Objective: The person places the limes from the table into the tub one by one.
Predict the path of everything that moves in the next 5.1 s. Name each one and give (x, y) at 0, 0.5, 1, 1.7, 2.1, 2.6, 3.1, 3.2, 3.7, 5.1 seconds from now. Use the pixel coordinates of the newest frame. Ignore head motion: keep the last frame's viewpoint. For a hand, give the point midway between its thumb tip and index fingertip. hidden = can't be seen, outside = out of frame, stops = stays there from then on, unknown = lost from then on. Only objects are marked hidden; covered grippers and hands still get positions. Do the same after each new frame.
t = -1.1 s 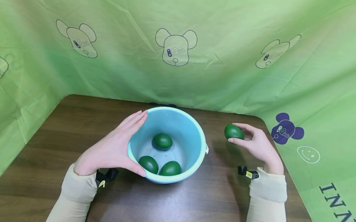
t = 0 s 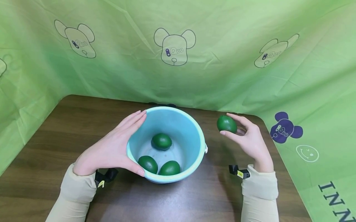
green lime: (227, 125) (227, 123) (230, 121) (232, 119) (233, 119) (233, 119) (233, 121) (234, 122) (233, 123) (224, 125)
right hand: (234, 123) (235, 121) (239, 119) (242, 119) (244, 119) (243, 120) (244, 121) (244, 122) (242, 124) (234, 127)

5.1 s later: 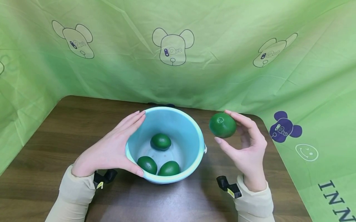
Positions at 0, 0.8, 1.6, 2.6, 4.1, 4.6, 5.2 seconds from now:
green lime: (223, 125) (213, 127) (203, 130) (190, 135) (173, 153) stops
right hand: (233, 127) (223, 128) (214, 131) (201, 136) (191, 139) stops

